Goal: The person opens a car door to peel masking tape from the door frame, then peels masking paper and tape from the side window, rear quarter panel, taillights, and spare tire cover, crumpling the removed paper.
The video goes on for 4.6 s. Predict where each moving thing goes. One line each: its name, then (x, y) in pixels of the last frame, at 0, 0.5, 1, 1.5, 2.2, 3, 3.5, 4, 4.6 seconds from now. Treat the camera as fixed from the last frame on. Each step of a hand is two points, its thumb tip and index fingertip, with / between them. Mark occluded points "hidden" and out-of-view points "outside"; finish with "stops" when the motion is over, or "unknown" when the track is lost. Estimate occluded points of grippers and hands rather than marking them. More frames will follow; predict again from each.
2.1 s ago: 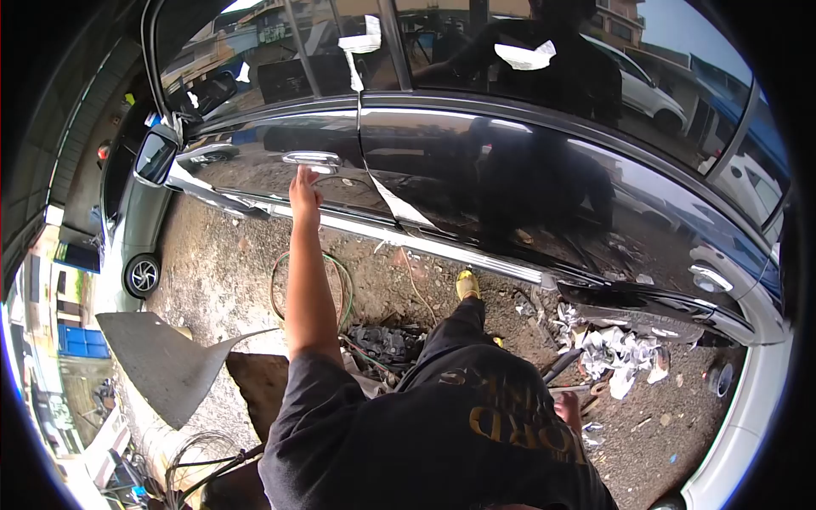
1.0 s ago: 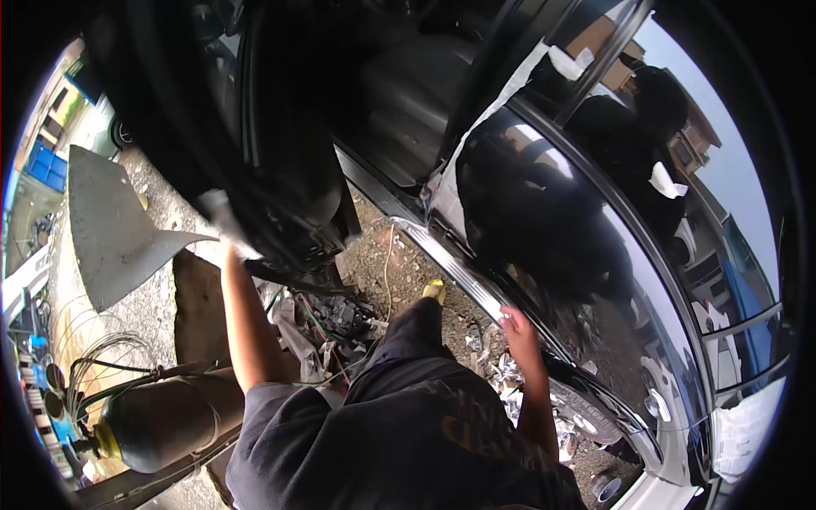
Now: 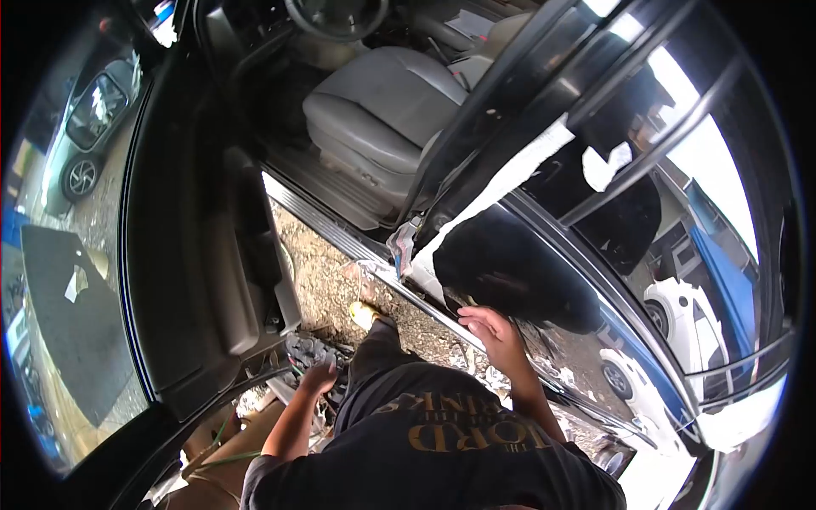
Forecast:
long strip of masking paper and tape: (510, 175) (487, 149) (351, 36) (536, 342) (484, 339) (508, 330) (507, 333) (485, 332) (400, 332)
colour-printed newspaper scrap: (403, 245) (403, 245) (403, 245) (403, 245) (403, 245) (403, 245) (403, 245) (362, 268) (384, 357)
left hand: (327, 359)/(320, 362) (474, 198)/(478, 202) (321, 114)/(328, 118) (441, 261)/(435, 241) (398, 248)/(405, 250) (427, 314)/(430, 286) (409, 270)/(411, 263) (349, 287)/(349, 282) (389, 343)/(390, 341)
right hand: (471, 323)/(464, 312) (505, 375)/(501, 365) (497, 361)/(493, 343) (521, 332)/(510, 320) (487, 351)/(486, 347) (466, 335)/(461, 338) (473, 338)/(468, 339) (452, 340)/(448, 335) (384, 346)/(380, 326)

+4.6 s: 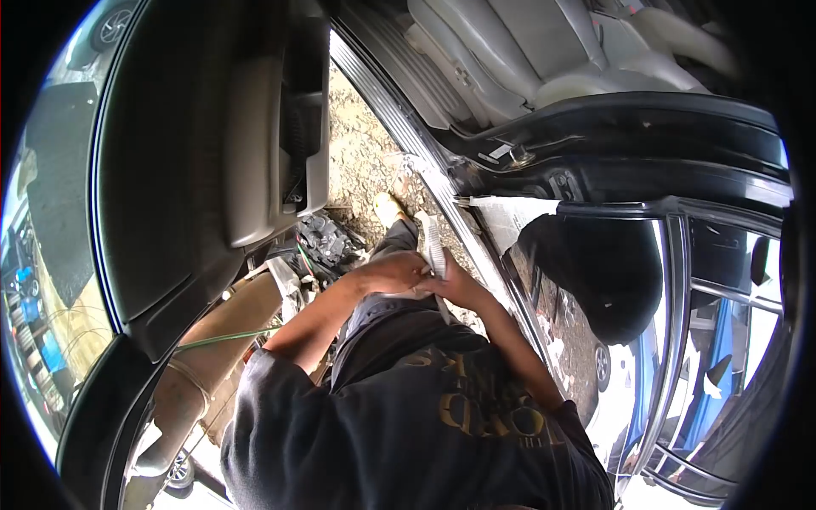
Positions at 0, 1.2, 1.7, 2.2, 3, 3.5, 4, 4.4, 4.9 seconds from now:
long strip of masking paper and tape: (435, 255) (487, 298) (498, 298) (497, 301) (508, 299) (507, 286) (500, 335) (488, 368) (508, 377)
colour-printed newspaper scrap: (414, 288) (469, 318) (468, 315) (468, 317) (482, 316) (474, 303) (460, 354) (460, 376) (474, 381)
left hand: (427, 277)/(428, 272) (469, 199)/(470, 202) (485, 198)/(479, 200) (489, 199)/(485, 203) (484, 192)/(484, 198) (459, 187)/(461, 196) (482, 370)/(487, 364) (481, 271)/(473, 271) (495, 187)/(487, 171)
right hand: (423, 281)/(425, 253) (474, 319)/(479, 316) (482, 315)/(485, 310) (481, 320)/(484, 314) (495, 316)/(498, 311) (493, 303)/(489, 293) (474, 354)/(478, 336) (472, 387)/(468, 377) (483, 392)/(480, 386)

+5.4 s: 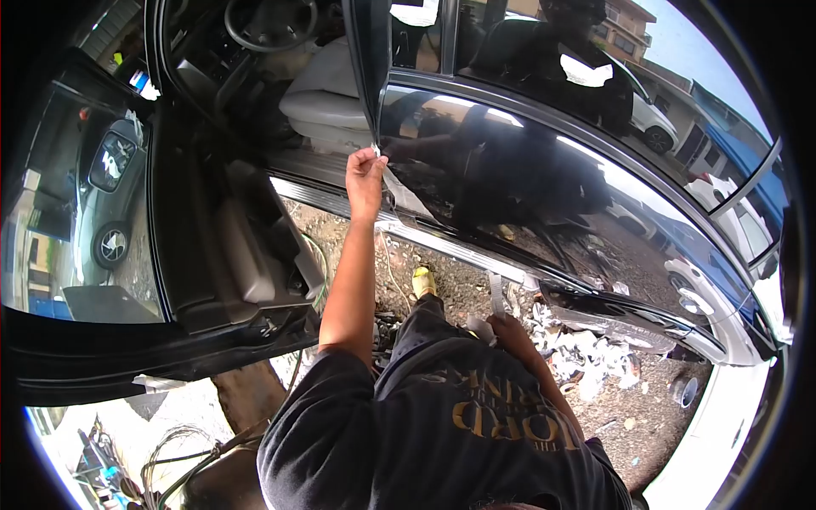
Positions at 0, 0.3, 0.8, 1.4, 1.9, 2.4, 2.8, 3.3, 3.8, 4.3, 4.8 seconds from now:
long strip of masking paper and tape: (496, 297) (494, 300) (495, 300) (494, 299) (499, 281) (493, 289) (502, 289) (501, 285) (497, 280) (493, 274) (483, 268)
colour-printed newspaper scrap: (481, 329) (479, 329) (478, 327) (474, 331) (471, 323) (478, 325) (482, 324) (483, 321) (480, 317) (478, 310) (468, 306)
triangular piece of masking paper: (404, 194) (404, 194) (404, 194) (404, 194) (404, 194) (406, 194) (406, 233) (412, 240) (421, 240) (417, 236) (425, 231)
left hand: (381, 158)/(372, 150) (373, 144)/(372, 143) (372, 146)/(373, 148) (362, 167)/(363, 167) (475, 308)/(478, 299) (383, 171)/(379, 166) (385, 221)/(385, 224) (393, 209)/(395, 211) (390, 216)/(397, 214) (393, 212)/(402, 212) (404, 221)/(411, 221)
right hand: (491, 319)/(490, 330) (489, 320)/(488, 331) (490, 318)/(489, 327) (487, 320)/(486, 327) (489, 295)/(472, 302) (486, 306)/(476, 307) (494, 308)/(486, 309) (494, 305)/(487, 307) (490, 299)/(485, 303) (487, 292)/(481, 296) (478, 286)/(474, 289)

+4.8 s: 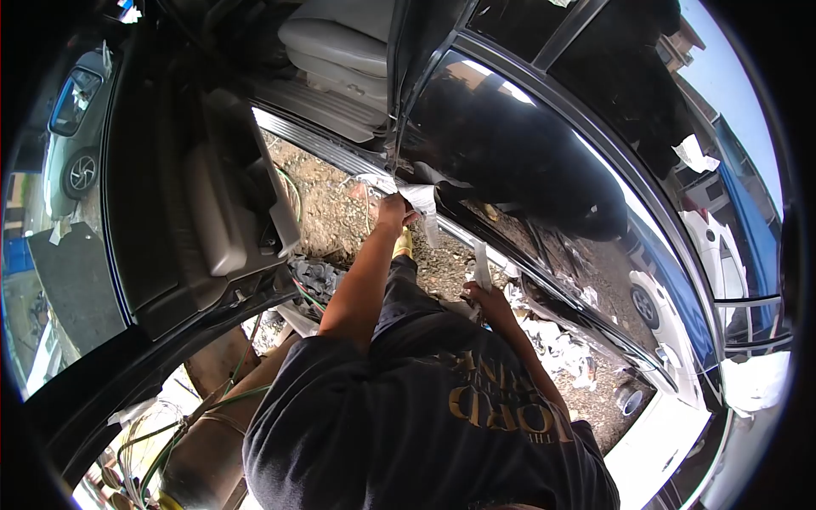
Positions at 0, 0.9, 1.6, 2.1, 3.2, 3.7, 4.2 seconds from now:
black car front door: (147, 198) (147, 198) (147, 198) (333, 237) hidden hidden hidden
long strip of masking paper and tape: (482, 269) (465, 270) hidden hidden (575, 453) (564, 476) (551, 506)
triangular piece of masking paper: (420, 201) (456, 295) hidden hidden hidden hidden hidden
left hand: (401, 192)/(409, 193) (438, 296)/(445, 301) (173, 268)/(167, 267) (311, 207)/(280, 178) (586, 435)/(591, 445) (563, 475)/(566, 472) (557, 509)/(555, 509)
right hand: (473, 290)/(467, 288) (462, 294)/(465, 301) (466, 366)/(465, 366) (466, 382)/(466, 379) (583, 448)/(587, 438) (557, 484)/(570, 466) (556, 499)/(554, 495)

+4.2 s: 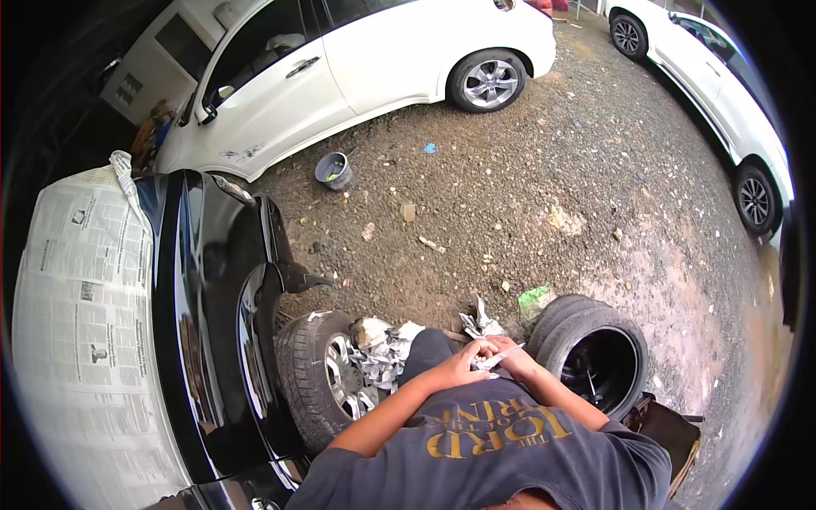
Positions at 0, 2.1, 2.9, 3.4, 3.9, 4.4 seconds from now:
large newspaper masking sheet: (89, 331) (89, 331) (84, 275) (80, 337) (118, 425) (155, 472)
left hand: (488, 375)/(495, 355) (353, 344)/(354, 347) (361, 328)/(362, 327) (193, 269)/(174, 286) (134, 317)/(131, 340) (168, 362)/(173, 396)
right hand: (482, 347)/(480, 353) (352, 195)/(352, 196) (116, 168)/(119, 172) (133, 260)/(121, 268) (151, 223)/(139, 222) (145, 265)/(142, 266)

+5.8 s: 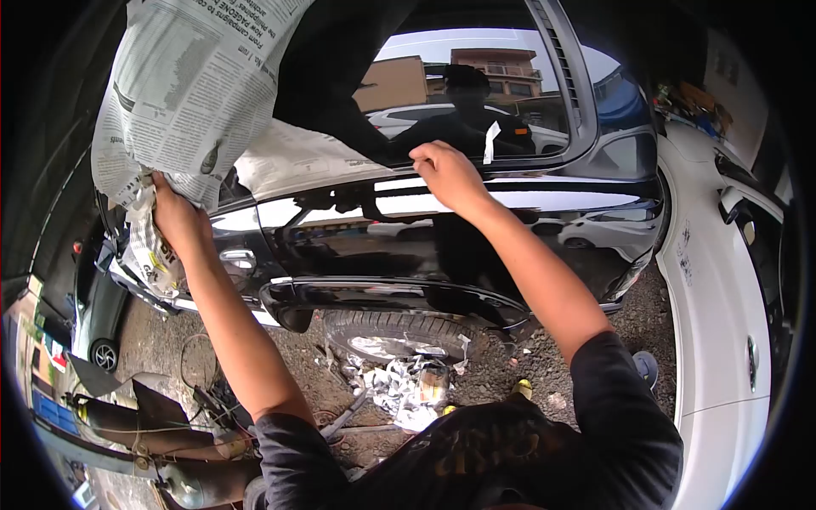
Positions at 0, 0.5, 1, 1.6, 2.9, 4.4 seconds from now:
large newspaper masking sheet: (185, 102) (209, 142) (356, 139) (162, 197) (403, 431) (350, 460)
left hand: (162, 169)/(174, 157) (169, 220)/(172, 211) (333, 210)/(323, 192) (152, 207)/(156, 200) (396, 462)/(407, 453) (299, 446)/(314, 442)
right hand: (416, 165)/(411, 156) (390, 177)/(384, 173) (342, 203)/(340, 187) (326, 105)/(319, 99) (395, 465)/(382, 450) (443, 382)/(439, 384)

